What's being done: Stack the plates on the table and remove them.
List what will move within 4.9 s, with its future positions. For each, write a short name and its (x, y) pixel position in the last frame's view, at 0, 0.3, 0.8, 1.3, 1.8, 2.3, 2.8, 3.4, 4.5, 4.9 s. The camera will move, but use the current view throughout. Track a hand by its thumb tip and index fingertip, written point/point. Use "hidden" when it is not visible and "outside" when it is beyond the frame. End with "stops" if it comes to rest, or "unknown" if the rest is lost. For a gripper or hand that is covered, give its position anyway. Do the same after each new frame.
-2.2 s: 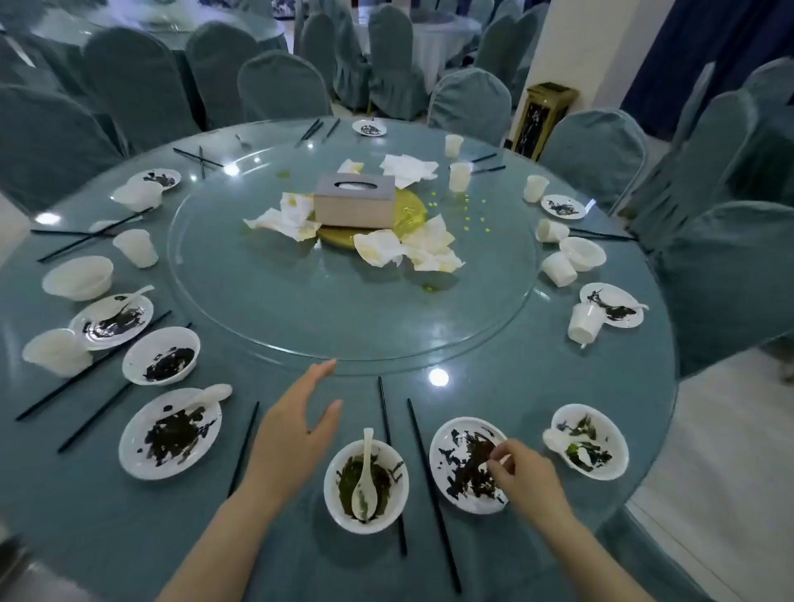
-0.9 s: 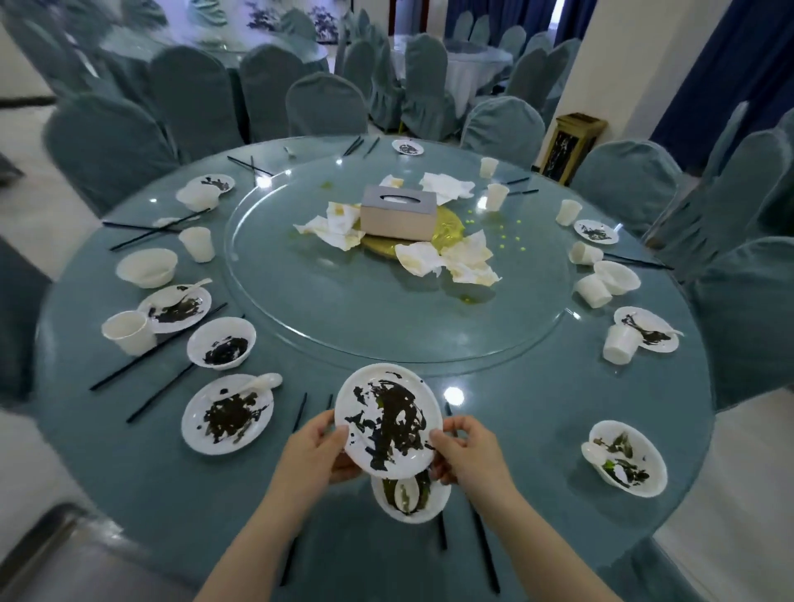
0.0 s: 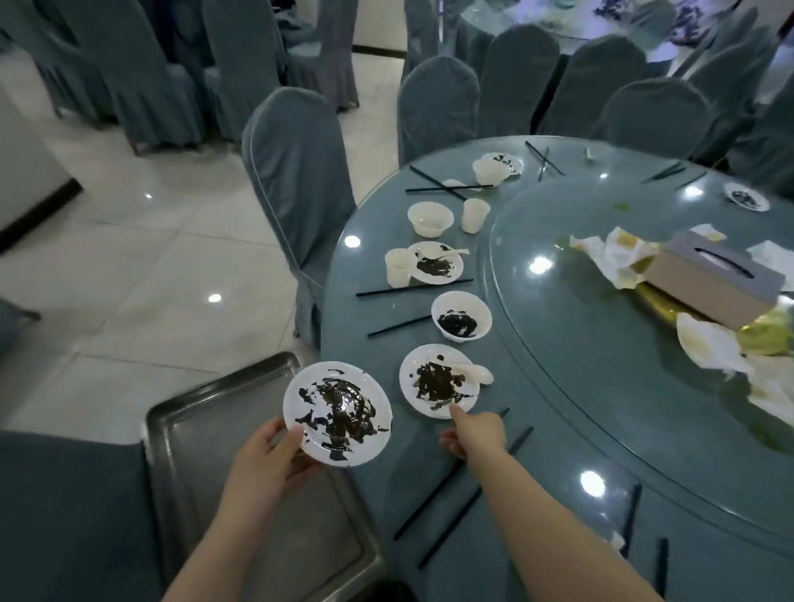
white plate with dark scraps: (337, 413) (352, 415) (439, 445) hidden hidden hidden hidden hidden hidden hidden
white plate with dark scraps: (439, 380) (447, 388) (495, 440) outside hidden hidden hidden hidden outside outside
white soup spoon: (469, 371) (470, 378) (489, 401) (509, 425) stops
left hand: (301, 429)/(310, 417) (319, 429)/(322, 412) (423, 438)/(431, 428) outside unknown
right hand: (451, 407)/(450, 427) (460, 417)/(456, 419) (537, 481)/(530, 470) outside unknown

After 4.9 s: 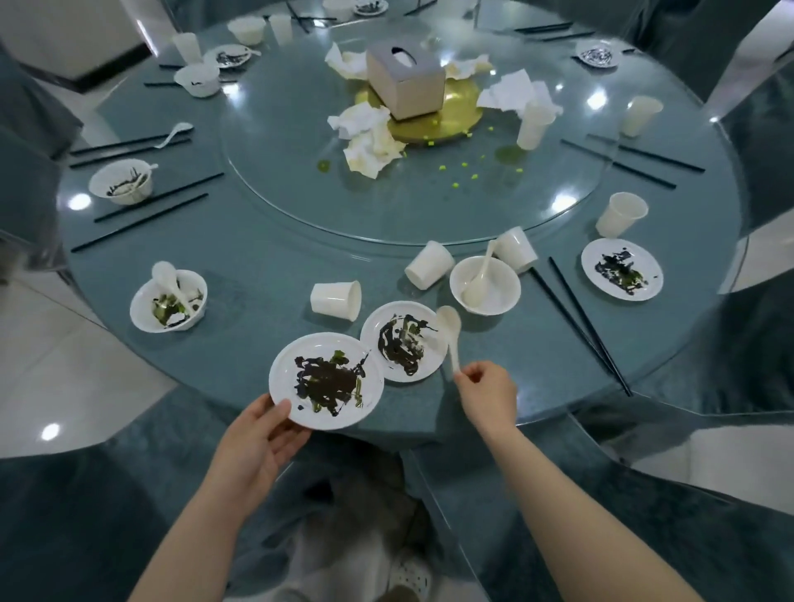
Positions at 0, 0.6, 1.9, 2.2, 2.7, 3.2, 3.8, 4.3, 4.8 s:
white plate with dark scraps: (326, 381) (303, 407) hidden hidden hidden hidden hidden hidden hidden
white plate with dark scraps: (404, 341) (398, 344) outside outside outside (685, 362) (718, 405) outside hidden
white plate with dark scraps: (622, 269) (622, 269) (622, 269) (622, 269) (622, 269) (622, 269) (627, 295) outside outside
left hand: (290, 401)/(296, 387) (265, 435)/(272, 419) outside outside outside (695, 397)/(695, 386) (753, 455)/(742, 439) outside outside
right hand: (457, 372)/(456, 380) (423, 364)/(425, 372) outside outside outside (737, 328)/(726, 320) (657, 302)/(666, 297) outside outside

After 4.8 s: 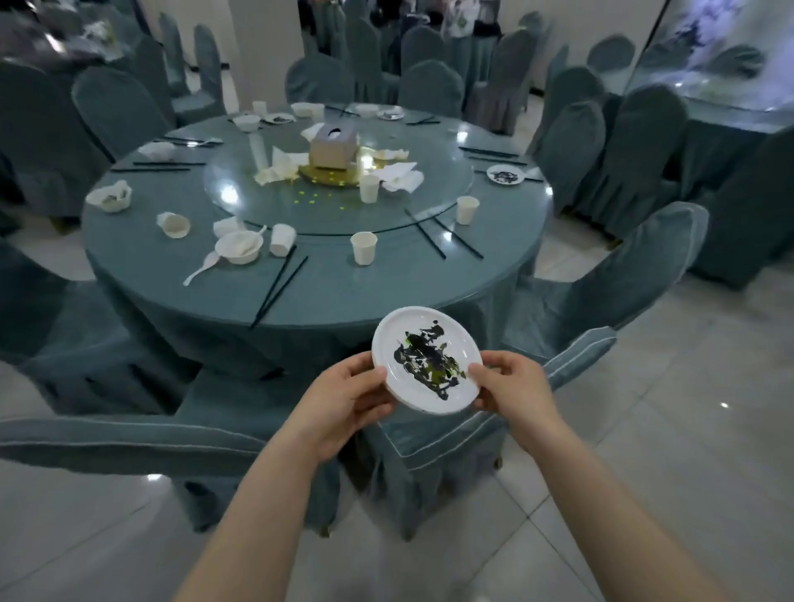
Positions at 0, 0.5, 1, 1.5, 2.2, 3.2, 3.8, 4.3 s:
white plate with dark scraps: (427, 360) (711, 326) (775, 248) (771, 178) (665, 137) (559, 155) (534, 173) (534, 168)
left hand: (387, 370)/(399, 357) (671, 329)/(681, 321) (743, 251)/(751, 245) (757, 181)/(756, 177) (664, 141)/(668, 136) (565, 163)/(564, 160) (540, 184)/(539, 180) (540, 176)/(536, 173)
right hand: (468, 367)/(468, 360) (766, 339)/(764, 335) outside outside (731, 143)/(722, 148) (555, 150)/(554, 151) (511, 170)/(514, 170) (522, 159)/(522, 159)

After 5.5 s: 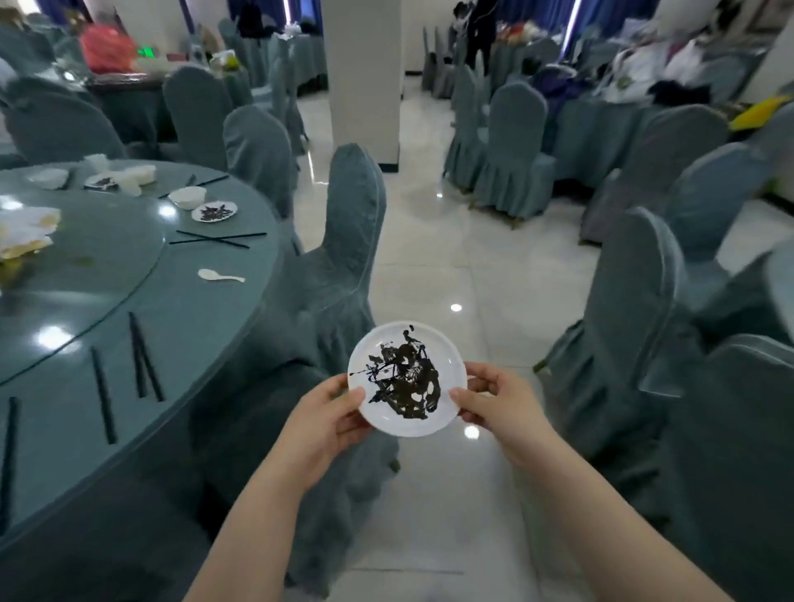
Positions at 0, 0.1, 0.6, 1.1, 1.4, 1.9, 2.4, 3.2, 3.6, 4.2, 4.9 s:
white plate with dark scraps: (407, 379) (452, 369) (500, 273) (461, 197) (409, 191) (308, 204) (233, 221) (219, 238) (255, 227) hidden hidden
white plate with dark scraps: (215, 212) (215, 212) (215, 212) (215, 212) (215, 212) (215, 212) (215, 212) (217, 216) (257, 214) (328, 167) (380, 131)
left hand: (365, 391)/(372, 378) (407, 379)/(413, 366) (470, 283)/(473, 277) (441, 211)/(442, 207) (404, 200)/(401, 197) (309, 206)/(303, 206) (235, 221)/(231, 221) (223, 241)/(219, 238) (258, 217)/(253, 220) (324, 162)/(320, 165) (376, 128)/(373, 131)
right hand: (448, 396)/(450, 370) (489, 389)/(492, 364) (527, 290)/(526, 276) (493, 202)/(487, 197) (444, 184)/(438, 181) (346, 184)/(340, 183) (267, 205)/(263, 205) (236, 208)/(238, 210) (267, 194)/(268, 196) (342, 158)/(337, 154) (412, 119)/(407, 119)

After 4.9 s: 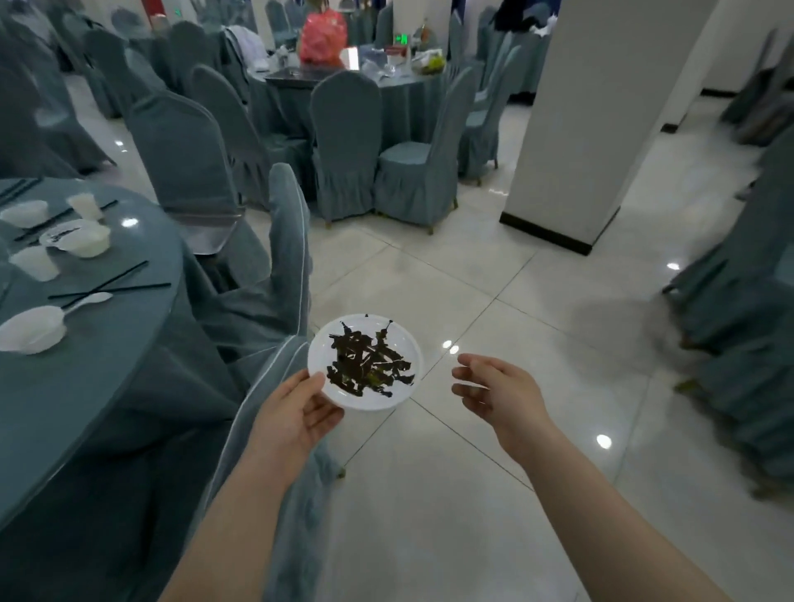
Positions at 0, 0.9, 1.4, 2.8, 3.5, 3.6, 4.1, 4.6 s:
white plate with dark scraps: (366, 361) (370, 156) (283, 133) (172, 183) (144, 198) (146, 198) (137, 192) (132, 178)
white plate with dark scraps: (62, 233) (62, 233) (62, 233) (62, 233) (72, 234) (68, 240) (60, 213) (91, 186)
white soup spoon: hidden hidden hidden (70, 227) (70, 227) (64, 230) (82, 243) (82, 243)
left hand: (324, 377)/(328, 367) (353, 160)/(353, 161) (277, 135)/(277, 133) (184, 188)/(179, 188) (165, 205)/(161, 205) (168, 205)/(164, 205) (157, 199)/(153, 198) (144, 180)/(139, 184)
right hand: (473, 365)/(458, 361) (445, 151)/(437, 149) (349, 114)/(343, 116) (165, 168)/(163, 167) (93, 220)/(99, 226) (94, 226)/(95, 235) (85, 197)/(92, 193) (104, 164)/(104, 163)

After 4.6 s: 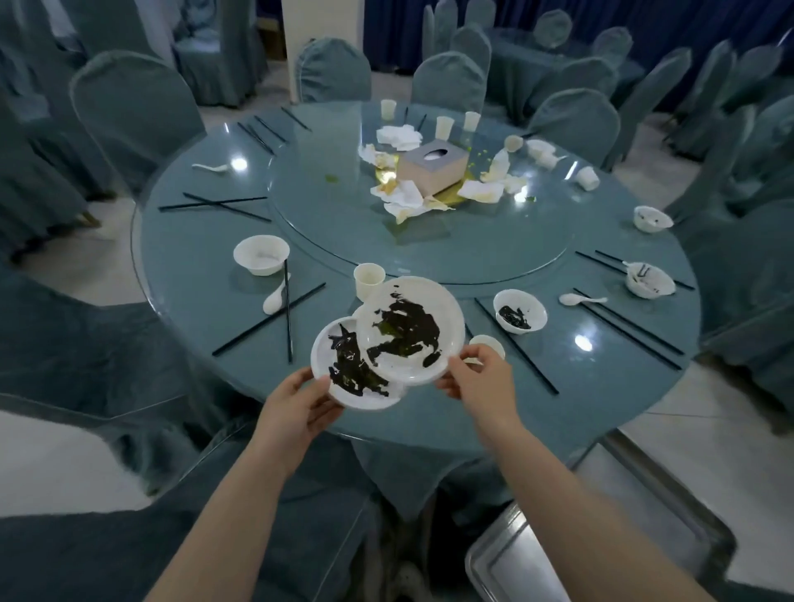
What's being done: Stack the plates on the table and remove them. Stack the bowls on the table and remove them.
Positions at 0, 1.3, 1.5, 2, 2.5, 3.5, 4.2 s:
white plate with dark scraps: (411, 330) (571, 377) (568, 359) stops
white bowl with dark scraps: (520, 312) (520, 312) (520, 312) (520, 312) (520, 312) (364, 320) (239, 351)
empty white bowl: (380, 326) (380, 326) (380, 326) (380, 326) (381, 326) (351, 366) (225, 389)
left hand: (328, 376)/(333, 369) (444, 343)/(452, 341) (440, 340)/(448, 338) (439, 347)/(445, 346) (375, 337)/(371, 351) (329, 353)/(333, 351) (214, 380)/(207, 362)
right hand: (451, 358)/(453, 358) (591, 386)/(588, 386) (598, 365)/(590, 368) (581, 361)/(579, 360) (525, 324)/(519, 335) (406, 330)/(412, 338) (285, 356)/(280, 336)

